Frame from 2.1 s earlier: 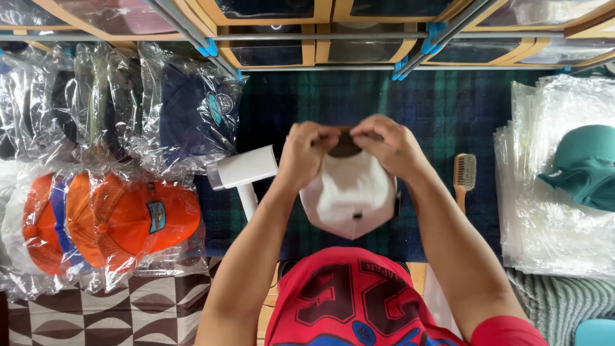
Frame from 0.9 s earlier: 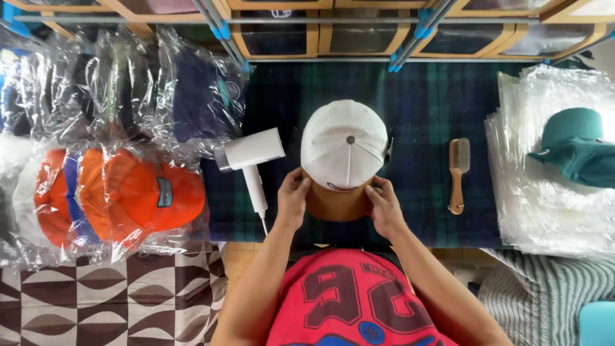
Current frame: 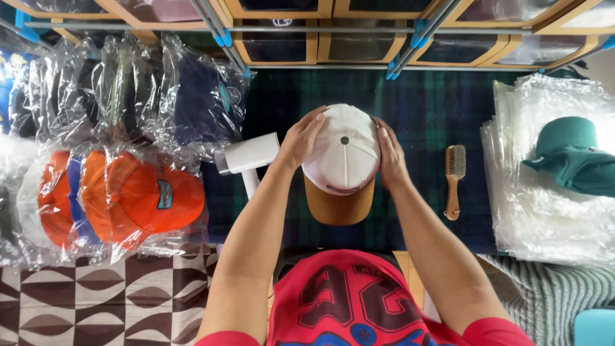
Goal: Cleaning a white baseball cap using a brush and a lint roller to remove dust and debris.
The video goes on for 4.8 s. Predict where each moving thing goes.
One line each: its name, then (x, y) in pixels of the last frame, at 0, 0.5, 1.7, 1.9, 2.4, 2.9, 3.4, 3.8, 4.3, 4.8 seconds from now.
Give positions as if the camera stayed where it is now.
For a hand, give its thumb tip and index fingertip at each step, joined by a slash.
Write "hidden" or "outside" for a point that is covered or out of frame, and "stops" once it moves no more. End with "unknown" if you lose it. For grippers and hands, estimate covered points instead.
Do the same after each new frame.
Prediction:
wooden brush: (454, 177) (454, 177) (454, 177) (455, 174) (418, 148) (360, 137) (378, 132) (376, 119) (359, 143) (382, 126)
left hand: (324, 115)/(328, 108) (323, 116)/(326, 116) (314, 148)/(303, 130) (337, 170)/(318, 143) (338, 176)/(313, 151) stops
right hand: (384, 129)/(375, 121) (393, 143)/(384, 136) (430, 162)/(422, 162) (446, 188)/(476, 184) (424, 166)/(434, 152) (376, 149)/(366, 133) (389, 141)/(387, 132) (387, 132)/(388, 114) (377, 152)/(369, 136) (394, 136)/(390, 129)

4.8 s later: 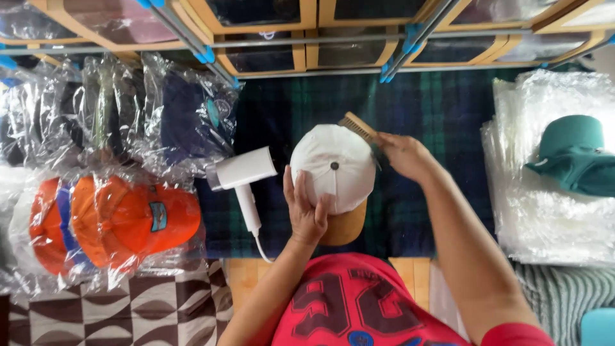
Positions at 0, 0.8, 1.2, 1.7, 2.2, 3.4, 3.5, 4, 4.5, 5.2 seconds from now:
wooden brush: (371, 136) (373, 132) (369, 132) (381, 138) (348, 164) (421, 171) (385, 183) (384, 173) stops
left hand: (324, 197)/(302, 173) (311, 178)/(296, 158) (312, 178)/(303, 159) (309, 178)/(302, 157) (311, 182)/(302, 159) (360, 147)/(354, 144) (341, 149)/(328, 144) (341, 153)/(326, 146) (339, 151)/(326, 138) (337, 150)/(327, 132)
right hand: (383, 147)/(379, 139) (383, 149)/(382, 129) (380, 143)/(378, 136) (392, 151)/(391, 137) (363, 176)/(352, 158) (418, 186)/(410, 190) (392, 199)/(390, 196) (390, 181)/(383, 185) (395, 186)/(388, 189) (394, 185)/(382, 190)

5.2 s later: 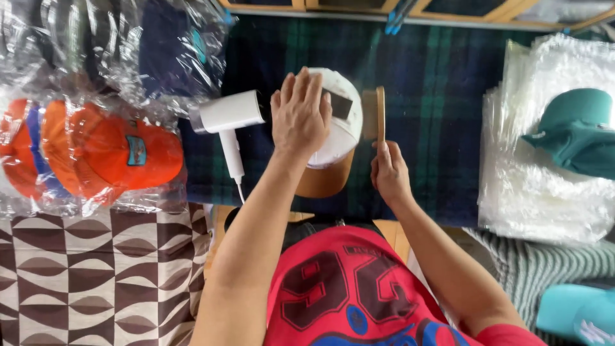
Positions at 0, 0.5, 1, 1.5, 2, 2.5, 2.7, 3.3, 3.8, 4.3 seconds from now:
wooden brush: (380, 130) (374, 139) (373, 143) (372, 140) (375, 131) (379, 142) (376, 145) (376, 135) (381, 132) (381, 133)
right hand: (384, 143)/(372, 149) (377, 148)/(368, 160) (374, 153)/(365, 161) (372, 151)/(363, 158) (374, 148)/(370, 147) (382, 155)/(369, 159) (381, 156)/(370, 161) (381, 152)/(369, 153) (386, 149)/(379, 147) (386, 145)/(376, 152)

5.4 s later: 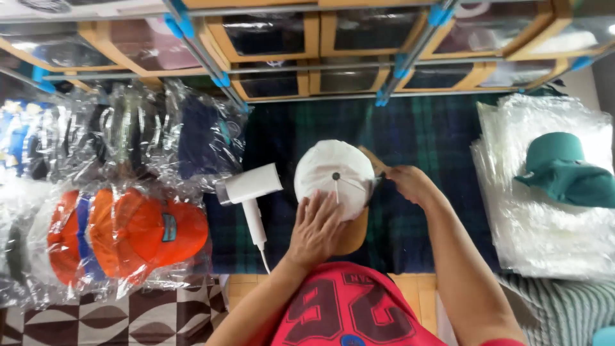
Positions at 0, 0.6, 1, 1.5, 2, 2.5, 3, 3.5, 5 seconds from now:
wooden brush: (380, 167) (345, 149) (337, 178) (332, 152) (321, 138) (323, 145) (281, 171) (285, 163) (301, 189)
left hand: (345, 223)/(343, 205) (337, 208)/(330, 187) (330, 183)/(330, 172) (327, 167)/(320, 151) (316, 149)/(313, 145) (313, 164)/(313, 144) (287, 170)/(280, 176) (290, 164)/(280, 174) (301, 201)/(288, 181)
right hand: (380, 147)/(380, 150) (352, 168)/(355, 160) (337, 208)/(337, 194) (338, 209)/(338, 194) (338, 208)/(338, 194) (341, 206)/(340, 196) (340, 205)/(339, 195) (346, 199)/(348, 195) (331, 142)/(332, 143)

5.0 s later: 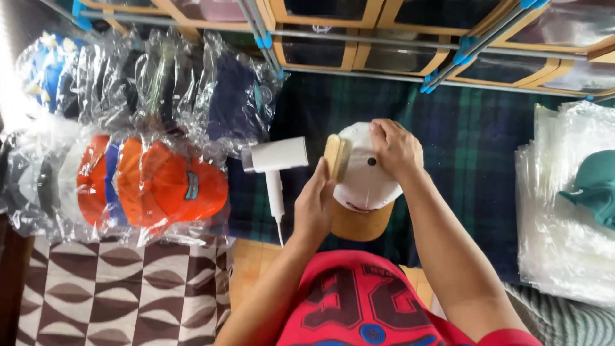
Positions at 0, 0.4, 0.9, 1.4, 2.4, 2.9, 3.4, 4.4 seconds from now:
wooden brush: (333, 168) (319, 173) (328, 152) (341, 136) (398, 130) (393, 117) (359, 126) (375, 160)
left hand: (331, 181)/(321, 158) (318, 187)/(309, 166) (323, 164)/(318, 143) (337, 147)/(335, 127) (396, 136)/(399, 132) (387, 121)/(385, 123) (349, 138)/(351, 118) (366, 170)/(354, 163)
right hand: (373, 124)/(373, 125) (375, 125)/(374, 125) (390, 123)/(393, 126) (398, 140)/(395, 126) (413, 150)/(406, 147) (412, 146)/(406, 144) (418, 151)/(411, 148) (409, 147)/(403, 138)

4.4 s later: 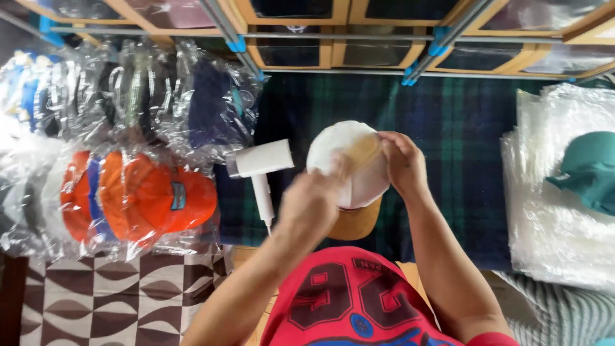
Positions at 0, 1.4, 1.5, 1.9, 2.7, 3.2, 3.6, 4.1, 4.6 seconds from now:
wooden brush: (352, 160) (305, 176) (301, 191) (295, 182) (296, 191) (312, 165) (333, 158) (370, 118) (400, 135)
left hand: (343, 171)/(333, 164) (308, 191)/(296, 173) (300, 202)/(296, 192) (295, 196)/(286, 181) (293, 197)/(288, 189) (330, 187)/(317, 181) (334, 200)/(326, 183) (347, 154)/(338, 137) (327, 145)/(325, 125)
right hand: (387, 143)/(380, 134) (362, 133)/(360, 118) (362, 132)/(360, 117) (362, 132)/(359, 119) (363, 133)/(362, 120) (335, 200)/(329, 176) (346, 174)/(341, 146) (384, 134)/(381, 129) (409, 154)/(414, 132)

